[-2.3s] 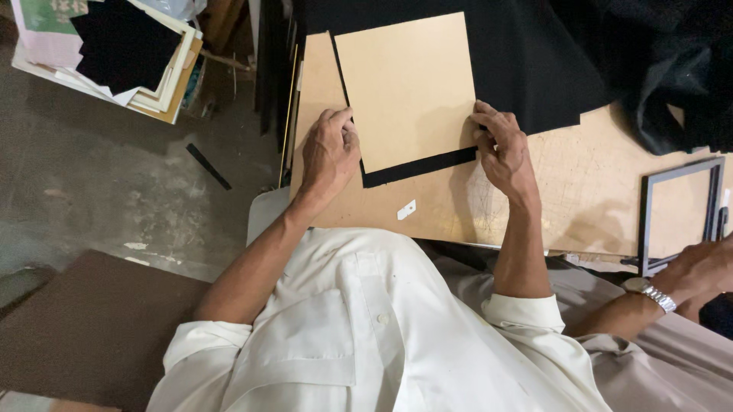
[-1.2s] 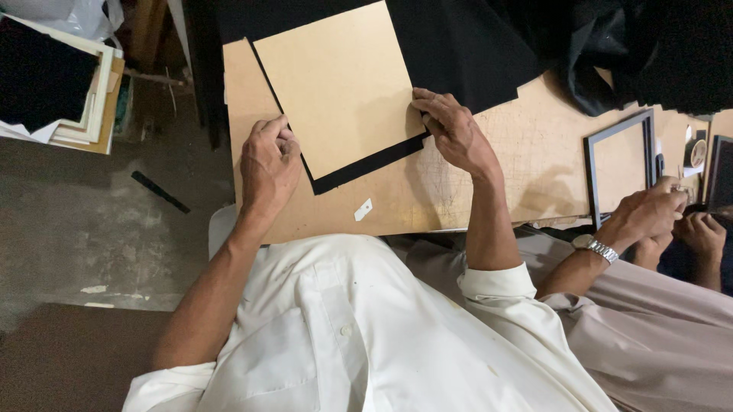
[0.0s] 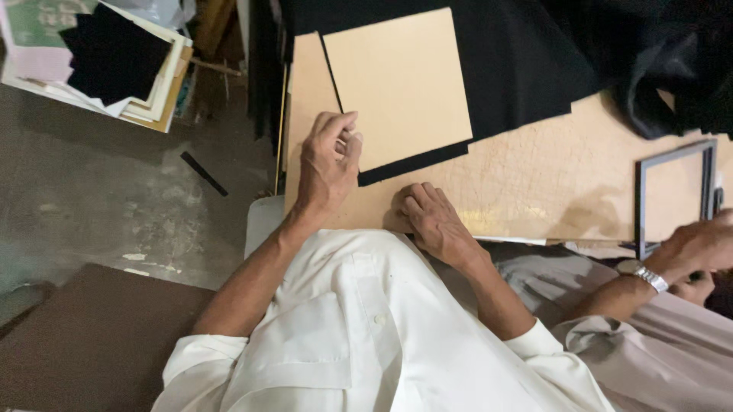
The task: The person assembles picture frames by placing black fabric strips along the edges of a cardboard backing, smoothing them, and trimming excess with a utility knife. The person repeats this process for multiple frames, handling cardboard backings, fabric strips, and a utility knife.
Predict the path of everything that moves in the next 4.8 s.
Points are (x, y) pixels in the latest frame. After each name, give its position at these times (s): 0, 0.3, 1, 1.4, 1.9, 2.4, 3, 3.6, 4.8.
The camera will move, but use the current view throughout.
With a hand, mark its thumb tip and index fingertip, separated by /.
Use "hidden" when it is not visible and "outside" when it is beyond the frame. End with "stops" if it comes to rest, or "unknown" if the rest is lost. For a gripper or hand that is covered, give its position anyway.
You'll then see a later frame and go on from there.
small utility knife blade: (422, 192) (430, 185) (512, 64) (349, 15) (322, 34) outside (482, 85) (464, 99) (461, 95)
left hand: (357, 135)/(355, 116) (379, 158)/(381, 143) (452, 126)/(434, 61) (427, 112)/(420, 52) (419, 108)/(404, 50) (398, 104)/(391, 57) (380, 170)/(352, 122) (372, 166)/(348, 120) (371, 162)/(339, 102)
right hand: (416, 222)/(409, 211) (432, 187)/(440, 185) (501, 77)/(507, 71) (362, 13)/(351, 8) (332, 29)/(319, 20) outside (488, 73)/(490, 71) (463, 87)/(462, 88) (464, 82)/(463, 83)

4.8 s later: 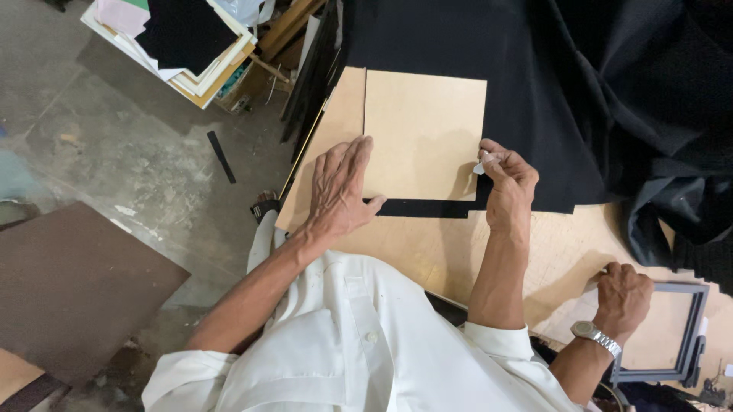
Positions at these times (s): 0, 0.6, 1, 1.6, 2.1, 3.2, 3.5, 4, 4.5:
small utility knife blade: (480, 167) (481, 167) (498, 166) (461, 171) (551, 103) (366, 68) (367, 74) (364, 75) (360, 72)
left hand: (379, 199)/(367, 137) (379, 198)/(362, 132) (424, 183)/(425, 156) (456, 168)/(454, 169) (444, 192)/(454, 100) (439, 183)/(442, 104) (441, 184)/(437, 109) (440, 160)/(432, 125) (432, 164)/(428, 122)
right hand: (485, 156)/(484, 158) (486, 157)/(485, 157) (514, 167)/(512, 161) (474, 169)/(478, 162) (565, 87)/(570, 80) (382, 71)/(369, 61) (381, 77)/(369, 67) (378, 77)/(377, 77) (376, 77)/(368, 72)

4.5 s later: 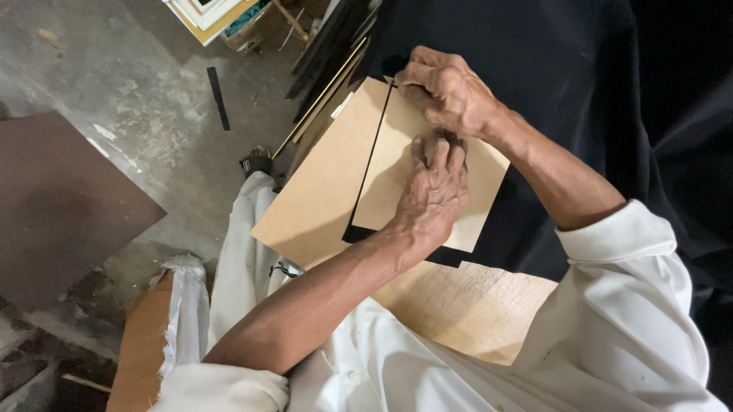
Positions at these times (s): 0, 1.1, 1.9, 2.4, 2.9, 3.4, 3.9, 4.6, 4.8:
small utility knife blade: (391, 80) (381, 82) (414, 91) (472, 111) (517, 128) (564, 110) (527, 136) (524, 137) (509, 168)
left hand: (441, 202)/(452, 154) (440, 231)/(455, 138) (443, 229)/(453, 138) (443, 231)/(456, 135) (446, 232)/(458, 140) (442, 237)/(476, 147) (441, 238)/(496, 150) (440, 237)/(489, 158) (440, 239)/(496, 154)
right hand: (407, 91)/(399, 82) (409, 94)/(401, 86) (434, 100)/(437, 97) (497, 122)/(489, 115) (543, 135)/(544, 140) (557, 131)/(562, 129) (523, 150)/(529, 140) (522, 156)/(521, 149) (507, 191)/(508, 186)

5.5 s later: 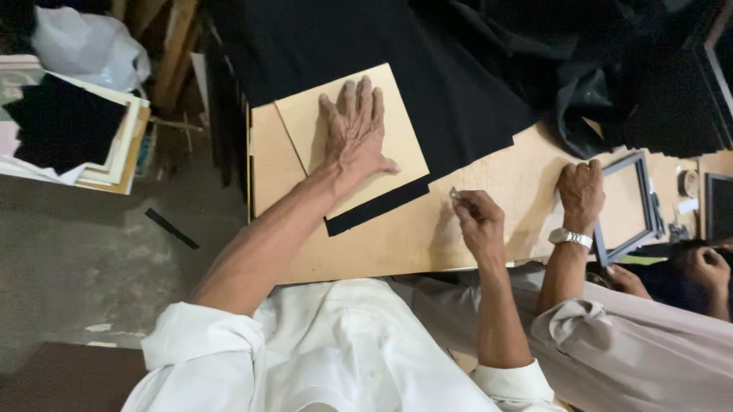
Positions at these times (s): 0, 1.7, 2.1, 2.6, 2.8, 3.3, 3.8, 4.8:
small utility knife blade: (455, 195) (378, 168) (380, 169) (382, 178) (392, 172) (333, 79) (356, 71) (282, 89)
left hand: (395, 169)/(371, 83) (64, 136)/(54, 145) (173, 210)/(162, 208) (270, 32)/outside (301, 41)/(310, 34) (379, 198)/(391, 186) (356, 201)/(375, 201) (349, 185)/(373, 190)
right hand: (457, 202)/(458, 195) (384, 169)/(385, 172) (382, 175)/(382, 175) (386, 190)/(387, 190) (388, 187)/(388, 187) (324, 102)/(341, 100) (349, 95)/(361, 94) (278, 121)/(284, 118)

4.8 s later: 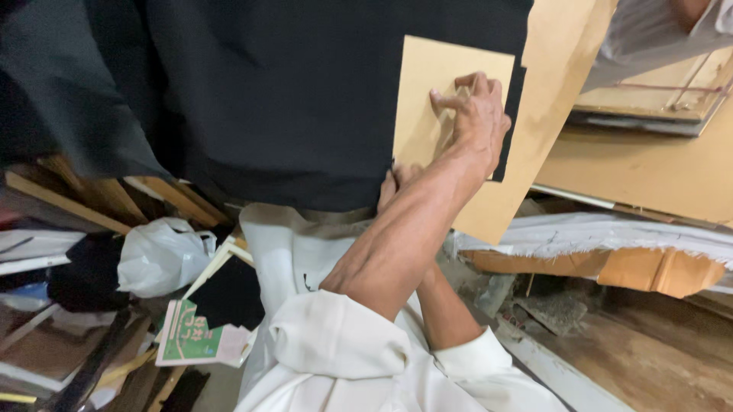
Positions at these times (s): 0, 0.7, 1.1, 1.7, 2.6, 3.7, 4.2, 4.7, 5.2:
tan square cardboard backing: (451, 109) (451, 109) (451, 109) (451, 109) (452, 107) (462, 154) (470, 157) (471, 165) (461, 170)
small utility knife blade: (393, 165) (499, 212) (524, 145) (533, 58) hidden (546, 65) stops
large black fabric sheet: (269, 86) (301, 143) (375, 123) (732, 87) (732, 87) outside outside outside outside
square black fabric piece: hidden (479, 131) (479, 131) (479, 131) (479, 131) (479, 131) (479, 131) (479, 131) (467, 115)
left hand: (464, 131)/(478, 109) (360, 211)/(375, 148) (224, 137)/(229, 143) (432, 147)/(402, 142) (459, 136)/(433, 141) (464, 181)/(430, 188) (472, 182)/(441, 189) (475, 190)/(443, 199) (463, 209)/(432, 207)
right hand: (404, 177)/(407, 172) (497, 220)/(504, 210) (522, 153)/(530, 141) (535, 58)/(534, 45) (501, 86)/(494, 60) (432, 20)/(412, 10) (373, 56)/(345, 56) (409, 46)/(386, 29) (456, 117)/(437, 121)

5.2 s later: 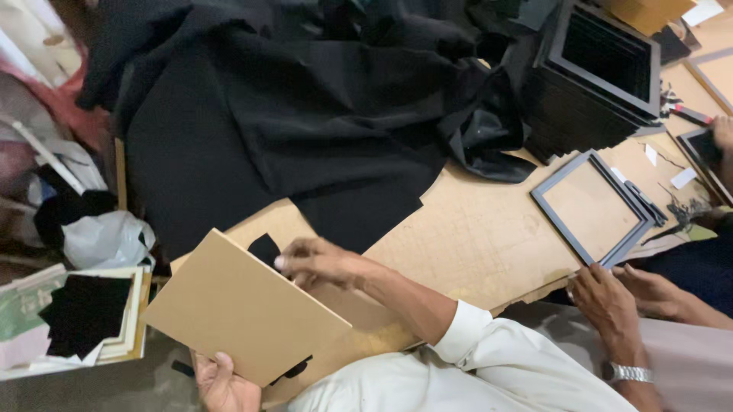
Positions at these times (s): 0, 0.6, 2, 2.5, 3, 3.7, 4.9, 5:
tan square cardboard backing: (246, 307) (321, 267) (199, 248) (135, 309) (85, 295) (458, 250) (299, 242) (299, 242)
large black fabric sheet: (309, 114) (309, 114) (309, 114) (318, 162) (311, 195) (341, 163) (353, 154) (353, 154)
square black fabric piece: (267, 254) (258, 221) hidden hidden hidden hidden hidden hidden
left hand: (224, 352)/(208, 325) (266, 273)/(274, 251) (176, 299)/(177, 273) (101, 377)/(102, 350) (35, 381)/(41, 370) (155, 222)/(167, 242) (227, 295)/(217, 287) (251, 295)/(241, 288)
right hand: (281, 267)/(280, 267) (320, 247)/(309, 233) unknown

